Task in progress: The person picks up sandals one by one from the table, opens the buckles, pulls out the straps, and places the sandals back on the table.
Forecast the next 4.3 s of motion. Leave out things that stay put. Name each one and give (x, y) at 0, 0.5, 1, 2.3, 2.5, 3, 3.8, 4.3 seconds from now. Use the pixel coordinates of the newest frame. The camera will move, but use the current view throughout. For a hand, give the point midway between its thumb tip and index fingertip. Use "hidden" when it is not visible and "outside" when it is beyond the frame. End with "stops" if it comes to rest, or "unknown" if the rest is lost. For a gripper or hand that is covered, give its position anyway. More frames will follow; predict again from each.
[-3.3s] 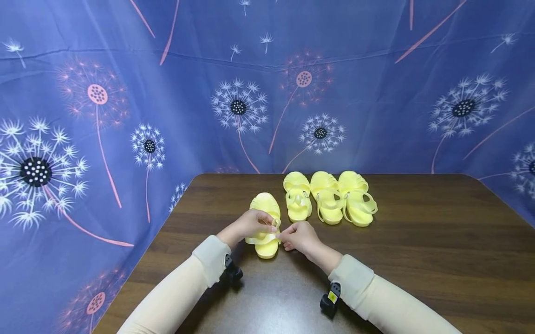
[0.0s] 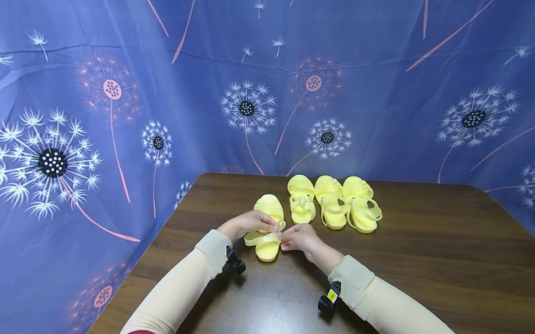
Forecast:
right hand: (284, 239) (284, 243) (285, 240) (288, 223) (287, 223) (285, 224) (287, 218) (288, 215)

